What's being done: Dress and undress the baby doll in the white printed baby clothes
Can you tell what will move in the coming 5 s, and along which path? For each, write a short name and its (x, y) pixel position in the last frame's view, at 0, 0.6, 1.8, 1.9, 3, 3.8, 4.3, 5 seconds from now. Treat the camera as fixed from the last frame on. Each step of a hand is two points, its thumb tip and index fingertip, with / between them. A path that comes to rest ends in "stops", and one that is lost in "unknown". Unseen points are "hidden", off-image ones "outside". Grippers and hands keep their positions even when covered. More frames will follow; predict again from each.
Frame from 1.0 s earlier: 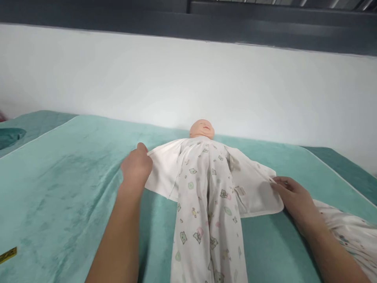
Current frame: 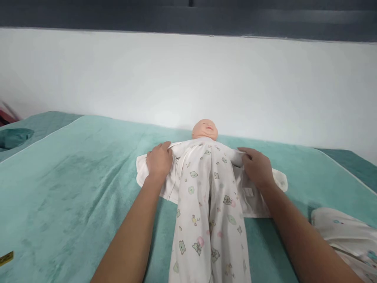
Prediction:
white baby shirt with bear print: (244, 182) (170, 176) (173, 174) (175, 175) (261, 189) (260, 196) stops
white baby pants with bear print: (210, 212) (210, 212) (210, 212) (210, 212) (210, 212) (210, 212) (206, 221) (206, 228)
left hand: (168, 150)/(170, 145) (168, 151)/(171, 148) (164, 158)/(166, 147) (163, 159)/(166, 148) (237, 163)/(236, 160) (231, 155)/(231, 150) (199, 153)/(194, 144) (199, 157)/(190, 162)
right hand: (245, 156)/(237, 149) (178, 157)/(177, 160) (213, 144)/(204, 140) (232, 151)/(225, 145) (250, 159)/(245, 151) (275, 157)/(276, 152) (218, 160)/(218, 154) (217, 162)/(228, 168)

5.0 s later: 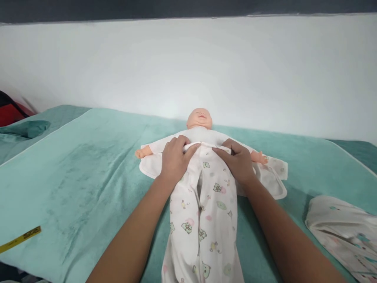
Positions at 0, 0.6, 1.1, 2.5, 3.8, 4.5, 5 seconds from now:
white baby pants with bear print: (202, 208) (203, 234) (202, 238) (203, 239) outside outside hidden
left hand: (197, 144)/(189, 149) (188, 183)/(181, 171) (179, 182)/(174, 188) (188, 201)/(183, 182) outside/(195, 248) outside unknown
right hand: (215, 149)/(226, 156) (225, 168)/(237, 177) (226, 190)/(236, 196) (225, 199)/(234, 204) outside/(224, 251) outside unknown

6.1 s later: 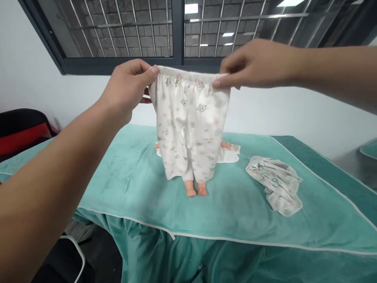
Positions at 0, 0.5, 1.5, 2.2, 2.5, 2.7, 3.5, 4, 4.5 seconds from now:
baby doll with white cloth body: (194, 179) (194, 179) (194, 179) (192, 144) (192, 140) (184, 134) (142, 135) stops
white baby shirt with bear print: (227, 154) (227, 154) (227, 154) (227, 154) (227, 154) (227, 154) (227, 154) (173, 137) (173, 138)
white baby pants with bear print: (190, 122) (190, 122) (174, 153) (171, 195) (171, 195) (171, 195) (171, 195) (173, 190) (169, 184)
left hand: (161, 70)/(155, 82) (177, 67)/(167, 79) (175, 133)/(170, 131) (190, 151)/(189, 151) (190, 140)/(192, 145) (178, 134)/(182, 139) (134, 136)/(136, 139) (164, 164)/(170, 162) (173, 153)/(176, 150)

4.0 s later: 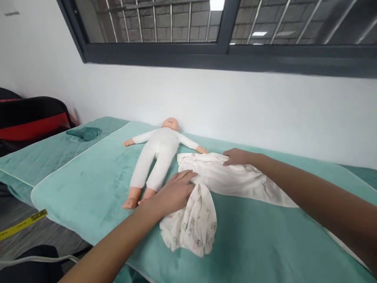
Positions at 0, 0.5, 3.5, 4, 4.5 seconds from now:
white baby shirt with bear print: (233, 176) (324, 255) hidden hidden hidden
white baby pants with bear print: (191, 220) (187, 212) hidden hidden hidden
left hand: (192, 198)/(199, 195) (209, 184)/(212, 179) unknown
right hand: (222, 163)/(225, 161) (236, 195)/(231, 190) (302, 254)/(290, 243) outside (374, 250)/outside

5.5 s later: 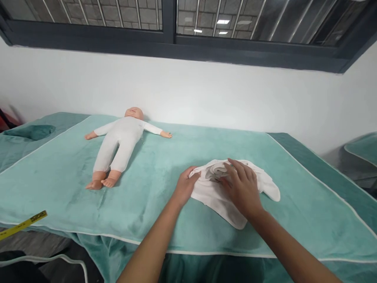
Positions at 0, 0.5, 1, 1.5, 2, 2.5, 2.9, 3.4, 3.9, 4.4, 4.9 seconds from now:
white baby shirt with teal print: (227, 189) (223, 191) (220, 192) (185, 176) (201, 177) (197, 190) (195, 183) (194, 163) (194, 164) (195, 164) (191, 163)
left hand: (201, 174)/(203, 172) (184, 165)/(185, 166) (186, 162)/(187, 163) (161, 148)/(166, 143) (139, 146)/(144, 137) (175, 167)/(182, 158) (184, 164)/(181, 155) (184, 152)/(181, 143) (184, 153)/(183, 147) (189, 188)/(190, 188) (186, 184)/(183, 191)
right hand: (225, 179)/(222, 165) (275, 175)/(271, 173) (250, 174)/(249, 167) (208, 144)/(201, 140) (257, 146)/(238, 140) (211, 167)/(202, 158) (198, 166)/(203, 155) (201, 152)/(204, 143) (199, 152)/(202, 146) (194, 157)/(192, 151) (200, 187)/(199, 173)

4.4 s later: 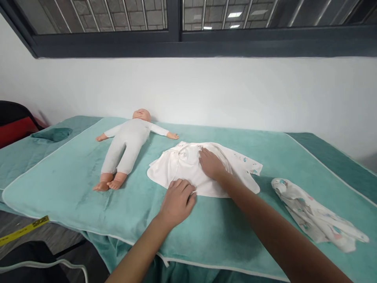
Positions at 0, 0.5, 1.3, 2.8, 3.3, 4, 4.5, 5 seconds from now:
left hand: (194, 194)/(195, 194) (191, 189)/(188, 197) (186, 185)/(185, 195) (149, 159)/(147, 161) (144, 150)/(145, 146) (166, 196)/(178, 187) (167, 188)/(171, 190) (162, 186)/(168, 187)
right hand: (201, 159)/(199, 153) (206, 194)/(205, 178) (235, 199)/(232, 200) (189, 157)/(189, 151) (188, 151)/(186, 146) (190, 155)/(180, 151) (187, 153)/(182, 152) (181, 160)/(181, 155)

